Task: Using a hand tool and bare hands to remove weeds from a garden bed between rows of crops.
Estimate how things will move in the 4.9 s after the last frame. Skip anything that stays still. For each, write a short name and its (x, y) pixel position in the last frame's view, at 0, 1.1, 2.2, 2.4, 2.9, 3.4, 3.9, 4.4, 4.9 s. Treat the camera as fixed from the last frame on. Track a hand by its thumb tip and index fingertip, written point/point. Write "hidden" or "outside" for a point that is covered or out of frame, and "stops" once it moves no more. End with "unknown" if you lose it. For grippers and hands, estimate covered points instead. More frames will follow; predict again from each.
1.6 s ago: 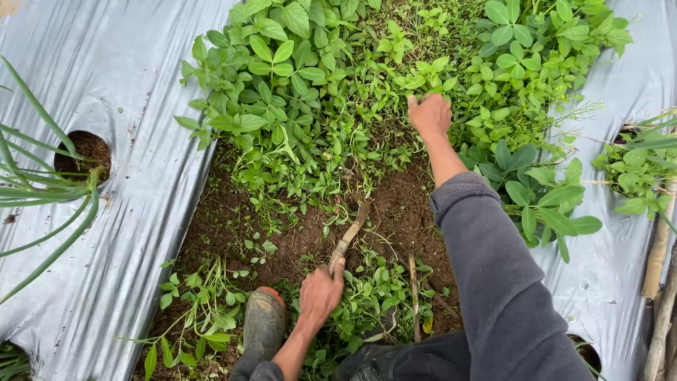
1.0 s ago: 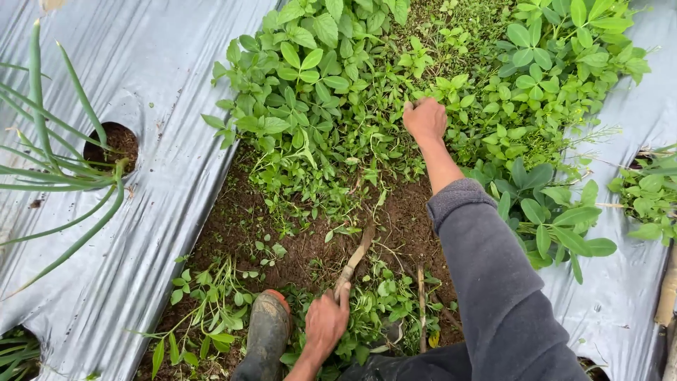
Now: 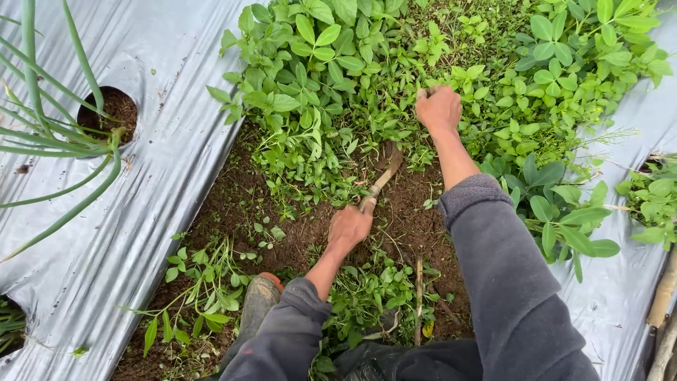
wooden-handled sickle: (372, 195) (359, 195) (343, 270) (365, 216) (347, 259) (343, 252) (322, 268) (323, 252) (343, 223)
left hand: (368, 206)/(366, 227) (358, 204)/(355, 226) (340, 287)/(338, 308) (361, 228)/(359, 249) (345, 270)/(340, 297) (340, 263)/(332, 292) (321, 281)/(316, 307) (325, 267)/(318, 300) (341, 232)/(334, 257)
right hand: (420, 95)/(423, 99) (411, 114)/(418, 114) (375, 105)/(374, 100) (388, 108)/(389, 104) (397, 108)/(396, 101) (392, 108)/(394, 101) (380, 103)/(382, 98) (374, 98)/(377, 93) (380, 101)/(383, 93)

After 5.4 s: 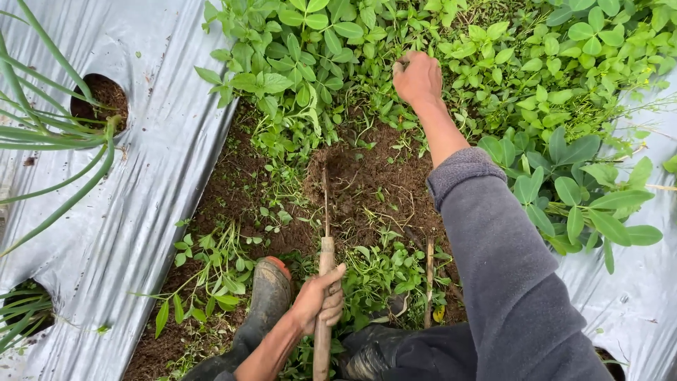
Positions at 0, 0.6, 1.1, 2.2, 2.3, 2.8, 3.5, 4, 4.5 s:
wooden-handled sickle: (327, 246) (296, 159) (274, 155) (267, 261) (298, 241) (255, 250) (258, 259) (252, 242) (284, 260)
clump of loose cut weeds: (291, 164) (291, 164) (281, 204) (221, 296) (217, 305) (254, 292) (250, 283) (244, 280) (258, 284)
left hand: (345, 268)/(327, 296) (290, 178)/(289, 194) (265, 174)/(256, 191) (258, 281)/(249, 279) (290, 258)/(282, 258) (258, 263)/(246, 268) (251, 275)/(251, 287) (243, 266)/(241, 271) (272, 284)/(272, 281)
right hand: (397, 69)/(397, 63) (370, 112)/(373, 101) (328, 176)/(352, 156) (338, 305)/(330, 266) (343, 302)/(338, 270) (352, 278)/(350, 254) (347, 270)/(356, 255) (337, 246)/(351, 237) (346, 272)/(362, 263)

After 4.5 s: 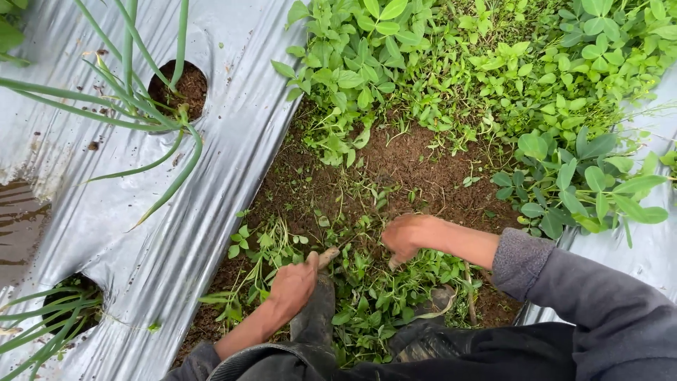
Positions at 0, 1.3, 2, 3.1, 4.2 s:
wooden-handled sickle: (326, 257) (310, 242) (305, 248) (318, 209) (331, 243)
clump of loose cut weeds: (376, 259) (375, 250) (372, 248) (369, 246) (381, 251)
left hand: (315, 281)/(314, 279) (299, 262)/(308, 245) (303, 266)/(300, 275) (316, 239)/(310, 233) (329, 256)/(319, 269)
right hand: (393, 265)/(407, 256) (397, 268)/(389, 246) (394, 264)/(397, 244) (395, 269)/(406, 256) (395, 280)/(408, 269)

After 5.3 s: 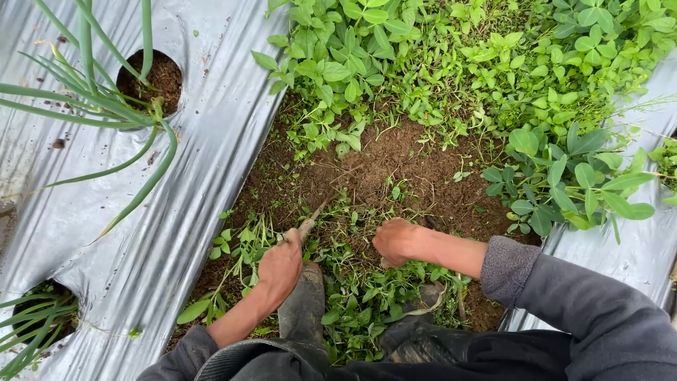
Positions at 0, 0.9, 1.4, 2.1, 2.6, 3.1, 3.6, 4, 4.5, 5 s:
wooden-handled sickle: (306, 226) (299, 246) (310, 237) (303, 243) (289, 258) (314, 220) (322, 246) (327, 243) (349, 227) (344, 232)
clump of loose cut weeds: (362, 241) (360, 244) (360, 241) (364, 237) (365, 239) (359, 247) (366, 248) (366, 248) (389, 246) (404, 246)
left hand: (296, 250)/(289, 247) (301, 257)/(289, 274) (309, 244)/(299, 261) (299, 248)/(294, 270) (281, 274)/(268, 283) (311, 235)/(305, 240) (316, 281)/(306, 279) (323, 272)/(318, 260) (347, 241)/(330, 240) (339, 239)/(328, 255)
right hand: (386, 263)/(397, 252) (383, 269)/(395, 260) (382, 266)/(394, 257) (391, 264)/(402, 255) (365, 201)/(374, 202) (364, 249)/(368, 238) (385, 223)/(387, 220) (377, 223)/(375, 195) (405, 284)/(399, 262) (414, 305)/(403, 273)

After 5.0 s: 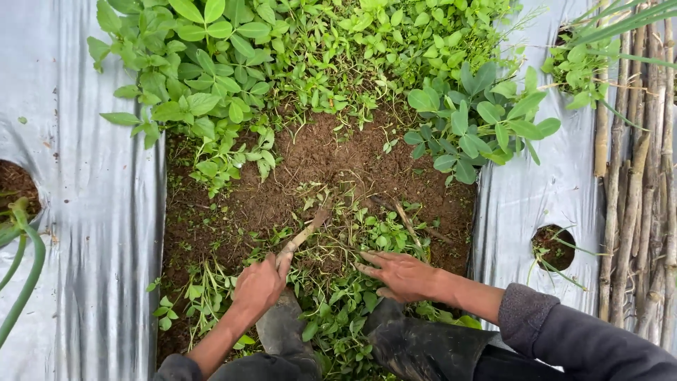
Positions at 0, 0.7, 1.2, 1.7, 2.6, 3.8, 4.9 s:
wooden-handled sickle: (289, 249) (271, 289) (283, 263) (295, 185) (275, 234) (198, 254) (214, 254)
clump of loose cut weeds: (338, 249) (323, 266) (323, 266) (323, 266) hidden hidden hidden
left hand: (285, 258)/(282, 277) (262, 303)/(262, 314) (267, 265)/(268, 293) (280, 207)/(288, 202) (262, 259)/(264, 252) (190, 284)/(187, 256) (216, 288)/(215, 254)
right hand: (376, 294)/(357, 267) (364, 282)/(357, 263) (387, 272)/(388, 265) (374, 349)/(362, 344) outside/(306, 377) (242, 173)/(245, 182) (223, 144)/(208, 144)

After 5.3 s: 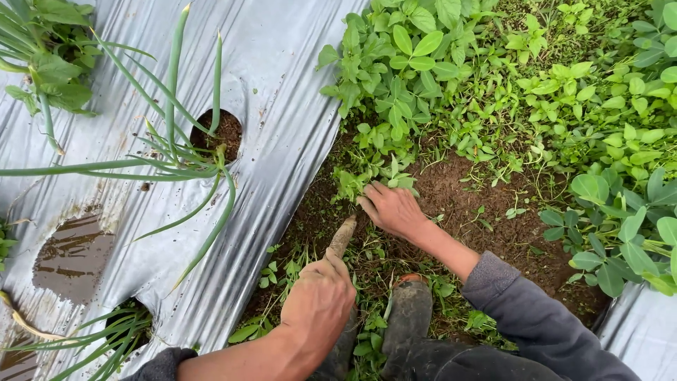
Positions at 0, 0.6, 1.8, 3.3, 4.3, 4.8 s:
wooden-handled sickle: (334, 252) (333, 250) (328, 253) (323, 248) stops
handful of leafy weeds: (365, 182) (363, 181) (347, 174) (365, 186) (373, 158) (383, 175)
left hand: (330, 282)/(332, 253) (329, 274)/(329, 251) (316, 278)/(324, 254) (306, 278)/(315, 248) (297, 277)/(314, 248) (292, 282)/(316, 246)
right hand: (359, 200)/(364, 190) (354, 195)/(365, 210) (355, 156)/(356, 165) (382, 178)/(365, 176) (377, 166)/(380, 172) (404, 188)/(385, 165)

